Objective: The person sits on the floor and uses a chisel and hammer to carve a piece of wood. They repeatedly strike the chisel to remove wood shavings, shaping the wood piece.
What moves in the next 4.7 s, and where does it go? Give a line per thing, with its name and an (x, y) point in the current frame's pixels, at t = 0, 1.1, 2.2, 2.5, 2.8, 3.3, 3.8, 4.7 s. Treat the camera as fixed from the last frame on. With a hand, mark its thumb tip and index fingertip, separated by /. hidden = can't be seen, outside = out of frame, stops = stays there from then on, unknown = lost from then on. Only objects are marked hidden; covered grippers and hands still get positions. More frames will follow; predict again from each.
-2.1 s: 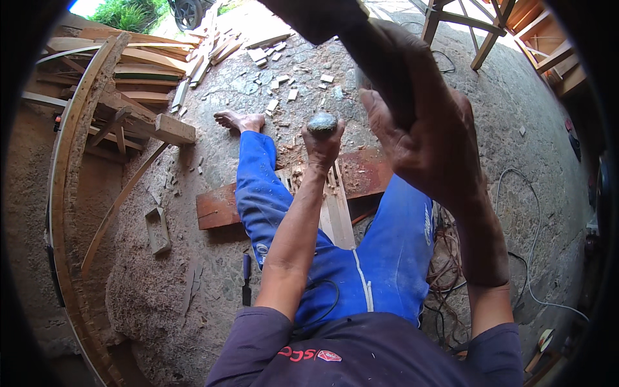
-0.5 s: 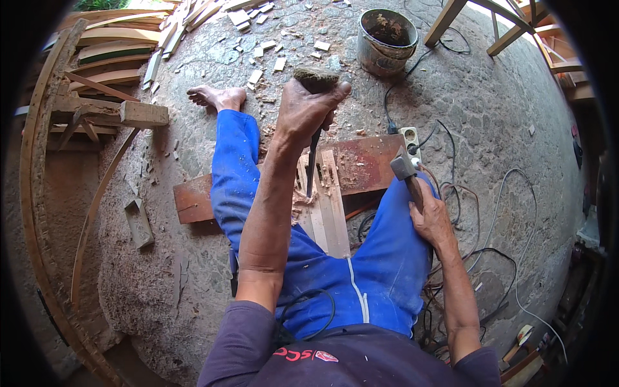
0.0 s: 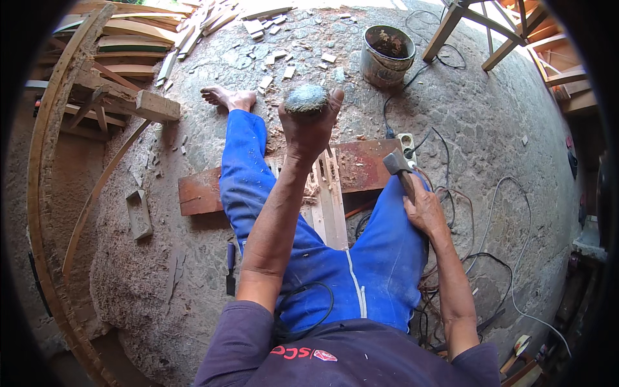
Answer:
hatchet with wooden handle: (402, 174) (401, 173) (339, 117) (339, 132) (357, 80) (355, 109) (357, 166) (385, 52)
chisel with mushroomed wooden handle: (308, 104) (330, 116) (325, 142) (315, 141) (322, 129) (327, 125) (336, 181) (323, 115)
left hand: (340, 93)/(328, 108) (356, 109)/(346, 117) (351, 127)/(344, 115) (346, 124)/(341, 113) (350, 127)/(340, 123) (351, 121)/(347, 117) (360, 168)/(353, 149) (348, 110)/(342, 114)
right hand: (407, 198)/(412, 172) (406, 197)/(410, 171) (387, 171)/(371, 117) (378, 180)/(365, 132) (400, 161)/(409, 73) (390, 169)/(392, 108) (386, 209)/(377, 164) (415, 151)/(440, 60)

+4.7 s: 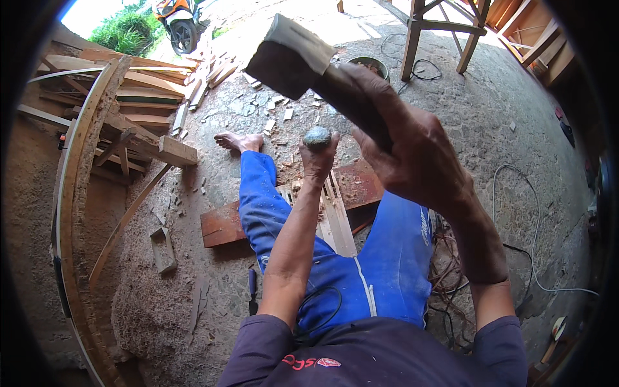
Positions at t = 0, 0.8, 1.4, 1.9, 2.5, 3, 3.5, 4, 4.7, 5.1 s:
hatchet with wooden handle: (321, 75) (394, 31) (316, 92) (325, 125) (396, 189) (393, 185) (392, 185) (392, 184) (394, 166) (344, 111)
chisel with mushroomed wooden handle: (317, 141) (319, 143) (317, 129) (318, 152) (296, 121) (300, 127) (309, 139) (320, 136) (319, 142) (317, 149)
left hand: (336, 133)/(332, 138) (339, 139)/(332, 139) (332, 116)/(328, 118) (330, 125)/(323, 122) (308, 101)/(309, 104) (323, 116)/(313, 126) (333, 129)/(323, 136) (342, 129)/(334, 137) (338, 132)/(332, 142) (335, 141)/(330, 142)
right hand: (365, 135)/(350, 68) (360, 77)/(365, 21) (359, 130)/(344, 100) (361, 144)/(346, 125) (407, 215)/(406, 187) (403, 209)/(404, 183) (402, 210)/(401, 183) (401, 209)/(402, 183) (399, 198)/(401, 166) (380, 156)/(367, 97)

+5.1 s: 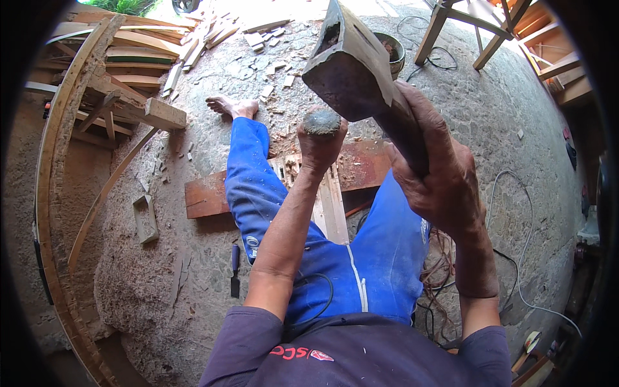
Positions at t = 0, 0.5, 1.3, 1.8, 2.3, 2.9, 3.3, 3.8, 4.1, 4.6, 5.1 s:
hatchet with wooden handle: (372, 92) (345, 119) (365, 115) (403, 159) (400, 174) (399, 172) (399, 173) (399, 173) (392, 155) (346, 110) (366, 37)
chisel with mushroomed wooden handle: (322, 126) (321, 133) (334, 157) (322, 100) (310, 76) (310, 97) (309, 100) (332, 99) (330, 108) (324, 128) (325, 112)
left hand: (344, 120)/(337, 120) (346, 120)/(341, 113) (358, 147)/(344, 151) (333, 82)/(329, 91) (325, 81)/(320, 59) (330, 88)/(324, 94) (327, 89)/(324, 99) (349, 96)/(344, 99) (349, 107)/(342, 109) (352, 118)/(345, 107) (345, 111)/(341, 111)
right hand: (402, 150)/(408, 82) (380, 171)/(369, 119) (393, 171)/(394, 112) (411, 191)/(416, 155) (408, 205)/(412, 176) (406, 202)/(410, 174) (406, 201)/(410, 173) (406, 202)/(411, 173) (398, 188)/(404, 155) (376, 153)/(367, 109) (388, 112)/(377, 60)

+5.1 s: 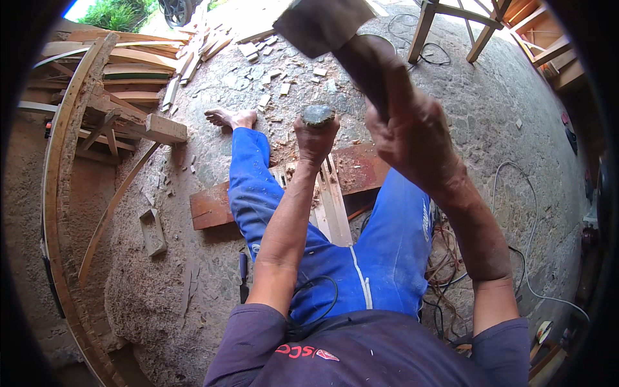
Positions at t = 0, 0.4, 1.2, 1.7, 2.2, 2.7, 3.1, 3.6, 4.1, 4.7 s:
hatchet with wooden handle: (348, 44) (408, 15) (516, 30) (320, 70) (327, 96) (343, 113) (403, 182) (392, 173) (393, 173) (384, 123)
chisel with mushroomed wooden handle: (317, 119) (305, 117) (324, 123) (315, 111) (318, 122) (314, 116) (292, 105) (298, 127) (308, 130) (325, 140)
left hand: (336, 116)/(332, 116) (324, 116)/(321, 118) (339, 119)/(333, 124) (329, 107)/(325, 110) (332, 96)/(325, 91) (323, 99)/(321, 103) (307, 82)/(304, 90) (318, 118)/(313, 127) (331, 123)/(323, 130) (344, 139)/(340, 132)
right hand: (376, 115)/(360, 66) (387, 70)/outside (393, 68)/outside (354, 112)/(342, 70) (368, 123)/(354, 102) (377, 141)/(359, 110) (408, 209)/(410, 179) (403, 201)/(404, 172) (402, 201)/(405, 173) (387, 171)/(398, 121)

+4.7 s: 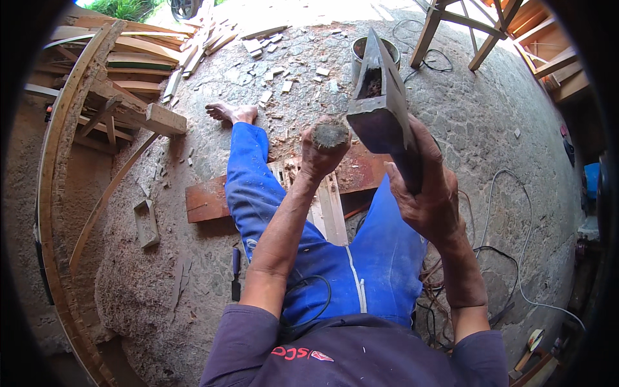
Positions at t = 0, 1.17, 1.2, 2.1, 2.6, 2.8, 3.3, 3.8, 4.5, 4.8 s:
hatchet with wooden handle: (389, 121) (351, 143) (349, 152) (324, 85) (310, 103) (310, 74) (328, 96) (312, 83) (385, 131) (409, 166)
chisel with mushroomed wooden handle: (329, 137) (328, 159) (326, 162) (313, 129) (306, 134) (312, 118) (324, 129) (318, 122) (323, 121) (313, 109)
left hand: (347, 137)/(343, 130) (355, 146)/(351, 136) (353, 146)/(350, 136) (325, 116)/(319, 109) (317, 109)/(311, 103) (321, 99)/(320, 100) (334, 105)/(330, 102) (328, 102)/(326, 103) (331, 108)/(328, 112) (330, 96)/(324, 100)
right hand: (390, 169)/(404, 118) (380, 182)/(367, 141) (380, 182)/(367, 140) (352, 133)/(342, 90) (344, 125)/(333, 106) (342, 103)/(330, 81) (358, 105)/(348, 92) (353, 88)/(336, 82) (390, 163)/(392, 132) (405, 196)/(410, 170)

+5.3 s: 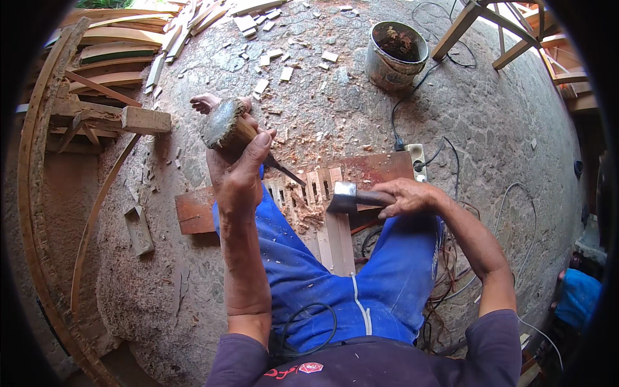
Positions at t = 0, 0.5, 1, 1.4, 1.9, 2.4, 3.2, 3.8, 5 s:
hatchet with wooden handle: (356, 197) (415, 192) (411, 195) (409, 197) (367, 206) (430, 207) (413, 205) (407, 200) (404, 201)
chisel with mushroomed wooden handle: (250, 143) (314, 159) (321, 164) (323, 153) (337, 200) (344, 181) (103, 262) (224, 252) hidden
wide chisel with purple handle: (235, 284) (235, 284) (235, 284) (235, 284) (235, 284) (235, 284) hidden hidden (163, 254)
left hand: (265, 127)/(248, 107) (353, 162)/(329, 145) (361, 159)/(350, 163) (359, 153)/(350, 155) (367, 183)/(362, 172) (366, 188)/(357, 184) (305, 146)/(220, 167) (235, 246)/(226, 246) (157, 223)/(140, 219)
right hand: (383, 218)/(370, 197) (403, 222)/(405, 200) (395, 222)/(398, 200) (390, 231)/(400, 199) (392, 244)/(388, 200) (454, 256)/(508, 210) (413, 234)/(424, 203) (411, 230)/(419, 199) (404, 231)/(415, 202)

